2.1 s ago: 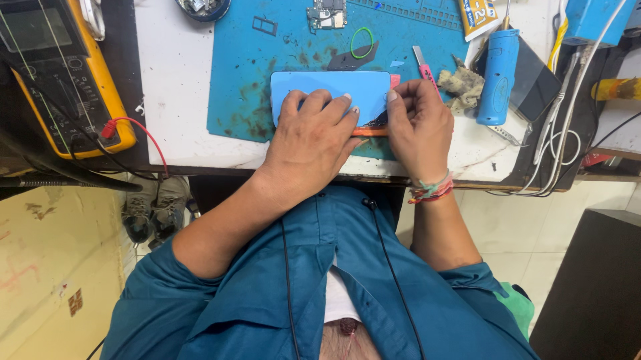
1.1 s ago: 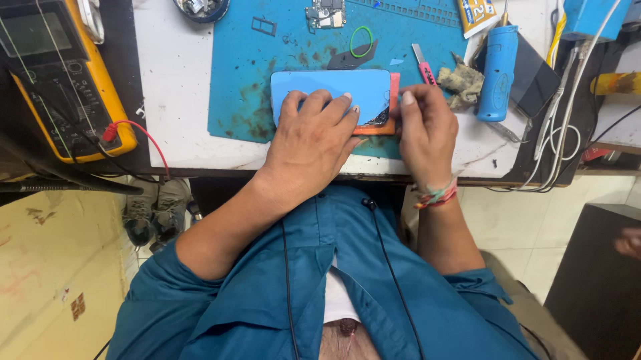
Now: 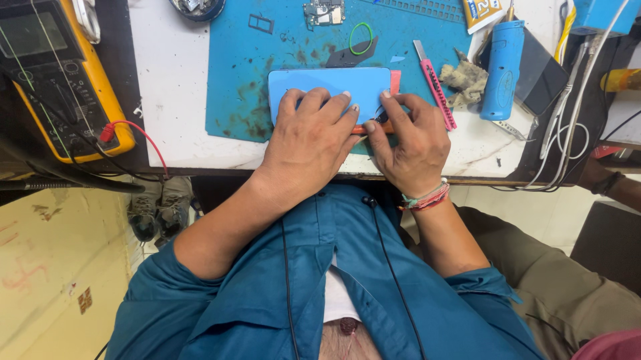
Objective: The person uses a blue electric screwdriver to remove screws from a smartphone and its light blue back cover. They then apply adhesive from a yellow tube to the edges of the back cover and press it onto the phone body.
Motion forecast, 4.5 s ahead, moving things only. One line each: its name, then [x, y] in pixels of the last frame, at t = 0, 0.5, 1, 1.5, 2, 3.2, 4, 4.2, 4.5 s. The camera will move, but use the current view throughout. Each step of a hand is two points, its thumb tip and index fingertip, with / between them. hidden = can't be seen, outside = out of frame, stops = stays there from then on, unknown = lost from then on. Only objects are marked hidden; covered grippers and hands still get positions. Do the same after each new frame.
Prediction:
left hand: [356, 139]/[354, 108] [357, 137]/[353, 111] [358, 132]/[370, 94] [357, 133]/[369, 93] [359, 137]/[370, 95] [364, 155]/[368, 95] stops
right hand: [370, 123]/[384, 95] [375, 119]/[386, 92] [394, 108]/[397, 89] [389, 88]/[398, 92] [401, 80]/[394, 117] [394, 91]/[395, 111] [394, 89]/[397, 105] [388, 93]/[398, 108] [413, 58]/[419, 49]

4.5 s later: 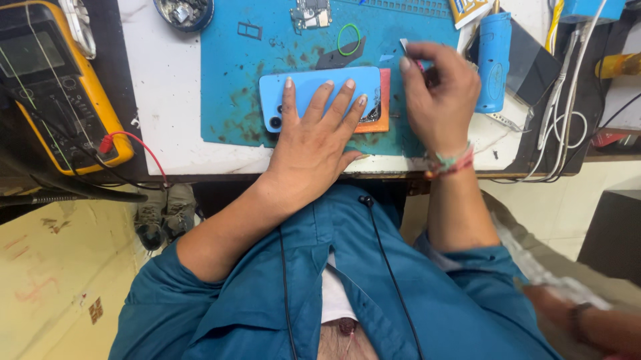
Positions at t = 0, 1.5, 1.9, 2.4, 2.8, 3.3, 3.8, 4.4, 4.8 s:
right hand: [403, 60]/[408, 52] [396, 111]/[385, 94] [392, 116]/[391, 107] [396, 103]/[404, 92] [388, 104]/[402, 93] [388, 102]/[403, 93] [379, 128]/[379, 121] [370, 116]/[393, 95] [366, 117]/[396, 88]

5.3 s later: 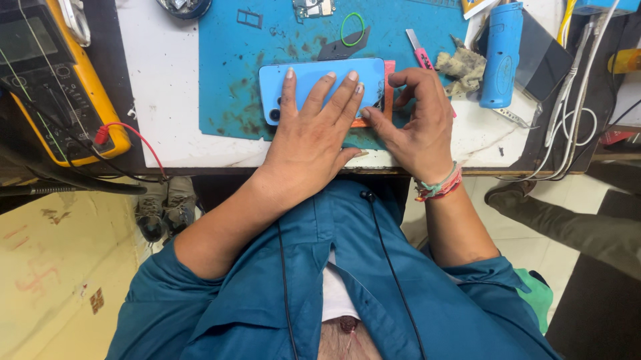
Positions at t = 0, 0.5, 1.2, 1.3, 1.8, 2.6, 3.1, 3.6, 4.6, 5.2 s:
left hand: [357, 155]/[358, 88] [357, 156]/[359, 89] [353, 155]/[358, 91] [353, 155]/[358, 91] [358, 156]/[358, 86] [349, 146]/[349, 113] [350, 148]/[349, 111] [339, 135]/[340, 101] stops
right hand: [365, 111]/[396, 81] [398, 116]/[398, 103] [370, 142]/[364, 111] [370, 142]/[360, 112] [380, 140]/[394, 149] [374, 143]/[368, 129] [378, 142]/[375, 130] [375, 126]/[376, 116] [383, 127]/[370, 114] [388, 122]/[373, 109]

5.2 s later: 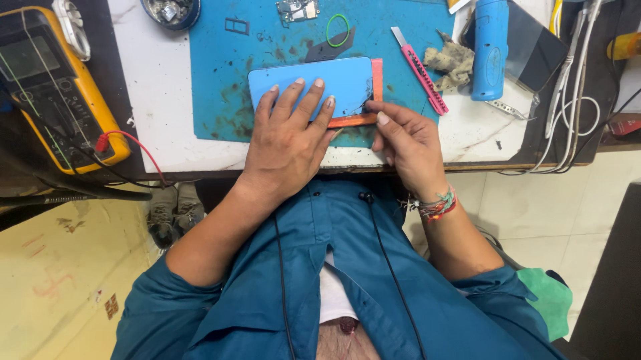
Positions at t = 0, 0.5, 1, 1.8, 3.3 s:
left hand: [331, 134]/[329, 100] [332, 137]/[329, 99] [331, 136]/[330, 99] [332, 136]/[329, 101] [332, 129]/[323, 70]
right hand: [380, 119]/[366, 107] [374, 124]/[363, 110] [382, 120]/[366, 112] [390, 118]/[369, 111] [404, 119]/[406, 117]

